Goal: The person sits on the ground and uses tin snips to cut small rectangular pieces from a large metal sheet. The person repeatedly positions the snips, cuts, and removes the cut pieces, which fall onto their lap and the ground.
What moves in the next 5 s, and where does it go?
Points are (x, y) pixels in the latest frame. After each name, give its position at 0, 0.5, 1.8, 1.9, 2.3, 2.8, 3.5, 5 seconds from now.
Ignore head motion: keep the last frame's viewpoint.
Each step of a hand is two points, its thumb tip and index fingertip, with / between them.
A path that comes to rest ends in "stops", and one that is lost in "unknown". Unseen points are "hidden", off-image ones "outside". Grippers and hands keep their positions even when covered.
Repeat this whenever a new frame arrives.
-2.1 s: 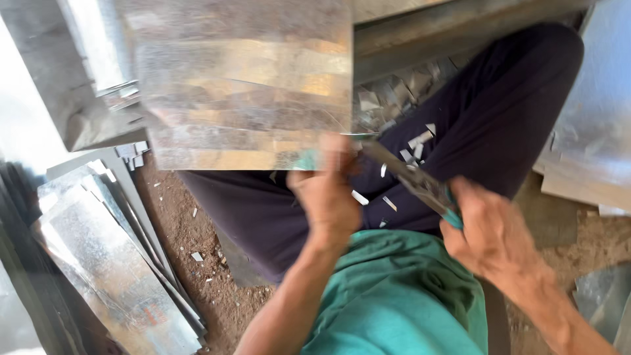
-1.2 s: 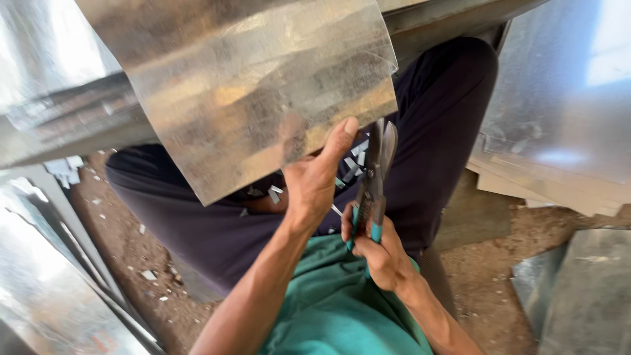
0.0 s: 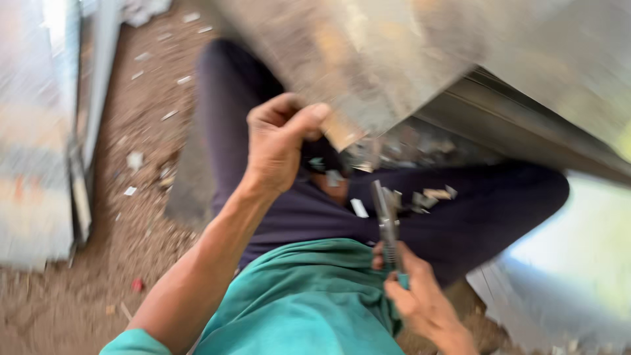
tin snips with teal handles: (388, 232) (367, 152) (377, 202) (374, 190) (377, 178) (395, 209) (370, 160) (417, 227)
galvanized metal sheet: (360, 54) outside (488, 76) (490, 79) (493, 86) (573, 3) outside (453, 31)
left hand: (329, 117)/(324, 115) (308, 114)/(299, 63) (348, 127)/(356, 117) (347, 130)/(351, 112) (350, 132)/(325, 109) outside/(433, 43) (258, 34)/(262, 24) (405, 99)/(406, 104)
right hand: (390, 282)/(377, 251) (377, 213)/(363, 183) (376, 256)/(362, 227) (372, 248)/(359, 220) (382, 228)/(376, 223) (387, 250)/(384, 244) (384, 209)/(366, 187) (417, 273)/(409, 262)

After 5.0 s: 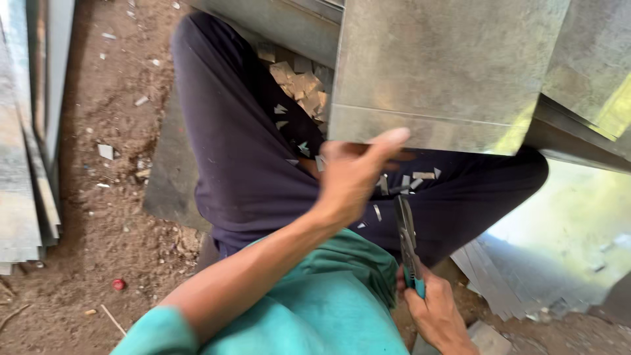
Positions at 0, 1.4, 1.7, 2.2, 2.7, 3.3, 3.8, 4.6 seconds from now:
tin snips with teal handles: (408, 247) (397, 225) (413, 223) (396, 250) (386, 206) (393, 212) (425, 243) (402, 220)
galvanized metal sheet: (444, 69) (332, 87) (341, 90) (389, 90) (381, 77) (377, 83) (372, 96) (338, 56)
left hand: (397, 135)/(397, 136) (413, 162)/(414, 159) (420, 164)/(420, 156) (351, 136)/(345, 134) (338, 167)/(319, 105) (350, 158)/(343, 160) (369, 144)/(364, 154) (421, 159)/(415, 157)
right hand: (409, 294)/(402, 282) (370, 274)/(366, 250) (390, 265)/(384, 251) (389, 304)/(376, 265) (397, 268)/(376, 219) (402, 251)/(395, 235) (396, 280)/(392, 269) (382, 247)/(385, 242)

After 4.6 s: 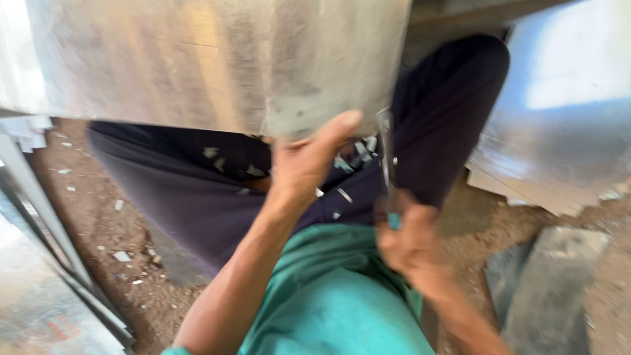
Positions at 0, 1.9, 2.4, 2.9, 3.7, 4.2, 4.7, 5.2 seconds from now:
tin snips with teal handles: (388, 173) hidden (403, 122) (381, 153) (281, 136) (324, 135) (394, 167) (316, 140)
galvanized metal sheet: (207, 59) outside outside stops
left hand: (355, 111)/(354, 110) (102, 333)/(64, 327) outside (118, 124)/(132, 123) (146, 157)/(134, 156) (110, 134)/(129, 136) (219, 63)/(246, 69) (203, 112)/(215, 96)

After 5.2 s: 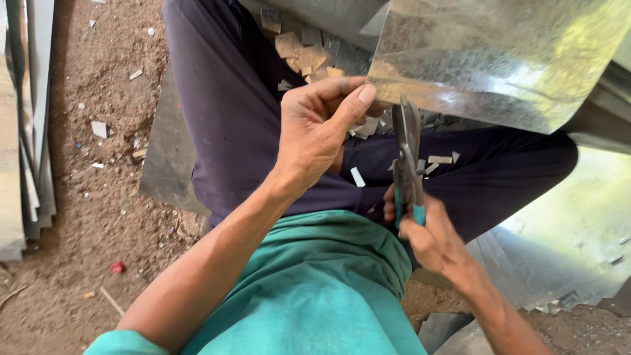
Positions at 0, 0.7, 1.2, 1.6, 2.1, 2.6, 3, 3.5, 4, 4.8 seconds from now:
tin snips with teal handles: (407, 166) (406, 169) (424, 200) (426, 192) (402, 202) (404, 160) (404, 189) (401, 198) (415, 183) (410, 217)
galvanized metal sheet: (493, 54) (459, 83) (344, 29) (339, 44) (432, 67) (452, 49) (440, 54) outside outside outside
left hand: (365, 96)/(373, 86) (398, 3)/(373, 46) (474, 131)/(471, 124) (473, 133)/(469, 125) (383, 121)/(380, 69) (379, 123)/(370, 55) (386, 114)/(384, 97) (449, 135)/(451, 135) (467, 127)/(462, 119) (418, 140)/(405, 128)
right hand: (406, 224)/(389, 201) (420, 222)/(408, 209) (391, 247)/(384, 222) (394, 238)/(385, 223) (410, 263)/(389, 220) (411, 214)/(395, 187) (414, 242)/(408, 230) (371, 233)/(368, 199) (392, 212)/(392, 205) (389, 252)/(383, 242)

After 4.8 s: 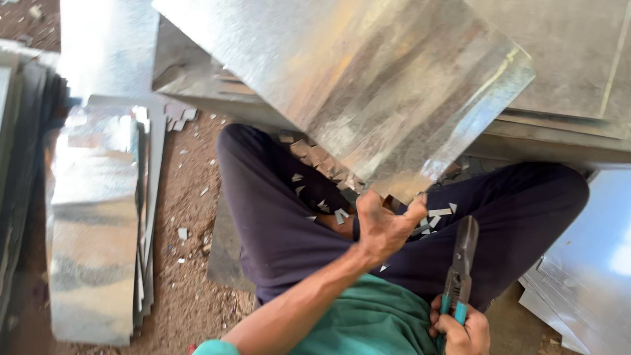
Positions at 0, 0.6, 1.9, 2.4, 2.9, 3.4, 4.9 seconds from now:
tin snips with teal handles: (459, 271) (447, 243) (371, 211) (415, 229) (413, 222) (420, 233) (403, 244)
galvanized metal sheet: (365, 79) outside (346, 85) (318, 118) (318, 130) (302, 117) (338, 124)
left hand: (417, 196)/(403, 188) (439, 189)/(437, 161) (294, 133)/(295, 157) (363, 165)/(367, 152) (383, 176)/(390, 169) (389, 169)/(379, 168) (334, 154)/(334, 149)
right hand: (443, 315)/(436, 303) (447, 281)/(439, 273) (373, 254)/(369, 251) (397, 289)/(390, 251) (392, 276)/(387, 252) (431, 269)/(435, 262) (408, 298)/(393, 271)

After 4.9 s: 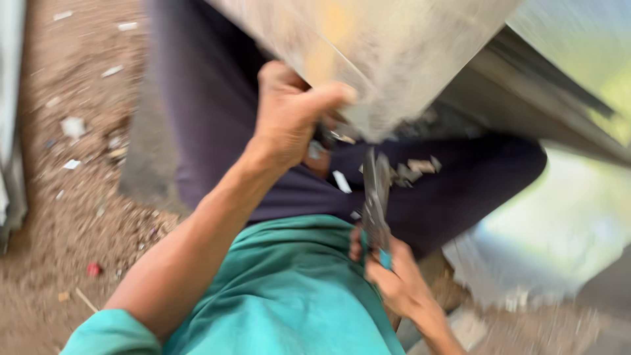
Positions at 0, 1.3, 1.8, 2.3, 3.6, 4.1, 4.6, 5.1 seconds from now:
tin snips with teal handles: (375, 209) (404, 220) (403, 220) (354, 173) (359, 155) (355, 167) (404, 177) (363, 164)
galvanized metal sheet: (370, 54) (372, 38) (425, 29) (477, 58) outside outside outside hidden
galvanized metal sheet: hidden (594, 42) (594, 42) (594, 42) (594, 42) (594, 42) outside (493, 25)
left hand: (353, 94)/(349, 86) (368, 165)/(354, 138) (293, 49)/(299, 32) (333, 118)/(311, 105) outside outside outside (335, 83)/(341, 80)
right hand: (371, 263)/(357, 233) (402, 267)/(393, 250) (397, 273)/(386, 247) (357, 232)/(345, 212) (340, 190)/(338, 176) (357, 205)/(350, 198) (370, 220)/(366, 203) (347, 220)/(342, 191)

